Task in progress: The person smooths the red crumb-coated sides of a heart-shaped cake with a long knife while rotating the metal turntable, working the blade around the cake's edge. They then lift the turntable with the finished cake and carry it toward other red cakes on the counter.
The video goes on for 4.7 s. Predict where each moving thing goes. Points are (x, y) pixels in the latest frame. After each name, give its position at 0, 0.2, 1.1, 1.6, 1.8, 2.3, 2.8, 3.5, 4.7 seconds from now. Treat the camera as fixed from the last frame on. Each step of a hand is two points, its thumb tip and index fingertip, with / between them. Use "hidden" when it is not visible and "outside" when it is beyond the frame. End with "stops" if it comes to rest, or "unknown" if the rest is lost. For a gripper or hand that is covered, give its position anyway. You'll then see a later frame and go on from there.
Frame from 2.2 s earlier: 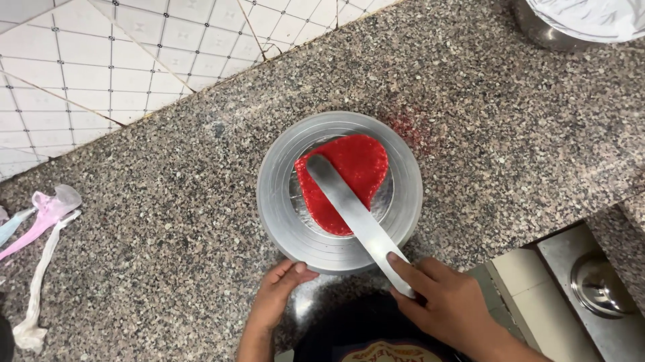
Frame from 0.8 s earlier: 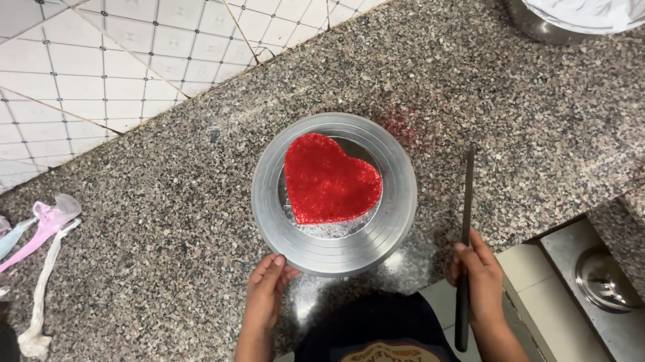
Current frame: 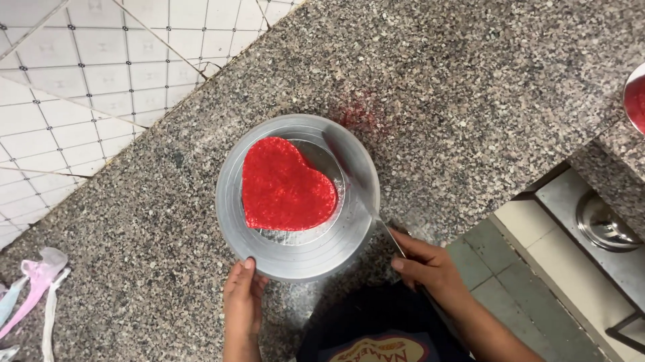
long metal palette knife with black handle: (383, 226) (378, 228) (386, 225) (378, 230) (384, 224) (375, 228) (371, 227) (364, 230) (381, 225)
red heart-shaped cake: (283, 189) (283, 189) (282, 191) (283, 194) (284, 195) (284, 197) (285, 198) (287, 200) (291, 203)
left hand: (246, 262)/(254, 257) (247, 262)/(256, 257) (265, 274)/(278, 267) (265, 276)/(273, 266) (274, 282)/(282, 275) (260, 277)/(270, 268) (258, 279)/(268, 272) (252, 276)/(264, 267) (250, 273)/(261, 268)
right hand: (395, 264)/(386, 230) (390, 266)/(379, 234) (391, 258)/(382, 225) (384, 261)/(373, 230) (388, 256)/(380, 225) (379, 258)/(370, 227) (375, 256)/(366, 223) (373, 257)/(362, 228) (385, 250)/(375, 223)

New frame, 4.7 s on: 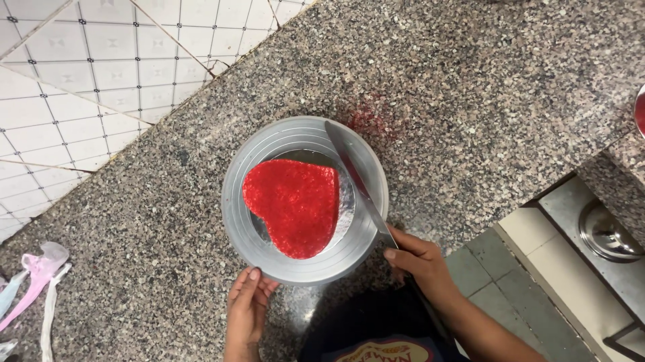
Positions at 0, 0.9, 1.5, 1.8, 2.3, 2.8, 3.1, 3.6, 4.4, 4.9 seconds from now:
left hand: (252, 272)/(264, 267) (260, 278)/(271, 271) (261, 277)/(271, 271) (255, 274)/(266, 266) (266, 281)/(275, 275) (264, 278)/(273, 273) (264, 278)/(275, 273) (267, 280)/(278, 274) stops

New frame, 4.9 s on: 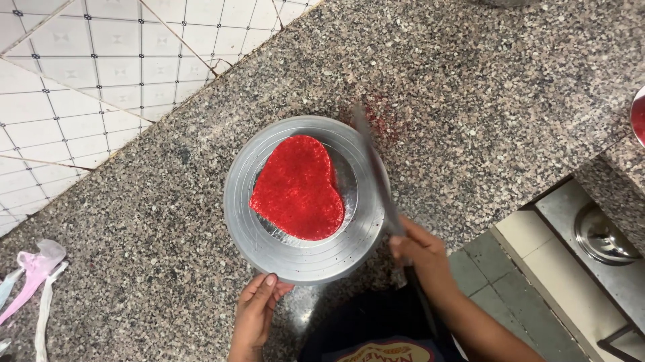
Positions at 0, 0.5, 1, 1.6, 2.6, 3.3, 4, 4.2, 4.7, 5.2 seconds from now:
long metal palette knife with black handle: (393, 217) (476, 224) (460, 254) (461, 248) (453, 256) (441, 287) (453, 336) (435, 346) (424, 340) (411, 335)
round metal cake turntable: (307, 199) (310, 199) (310, 197) (311, 198) (309, 200) (305, 194) (303, 200) (301, 212) stops
left hand: (268, 278)/(281, 275) (265, 276)/(275, 273) (267, 274)/(276, 268) (268, 275)/(277, 268) (266, 274)/(276, 268) (268, 272)/(277, 268) (244, 265)/(240, 251) (244, 278)/(237, 259) (253, 273)/(263, 258) (265, 262)/(278, 247)
right hand: (396, 242)/(389, 215) (482, 250)/(478, 248) (467, 284)/(461, 245) (456, 267)/(441, 230) (451, 276)/(423, 239) (448, 312)/(421, 273) (460, 343)/(446, 338) (434, 341)/(428, 345) (412, 324)/(407, 326) (398, 315)/(395, 322)

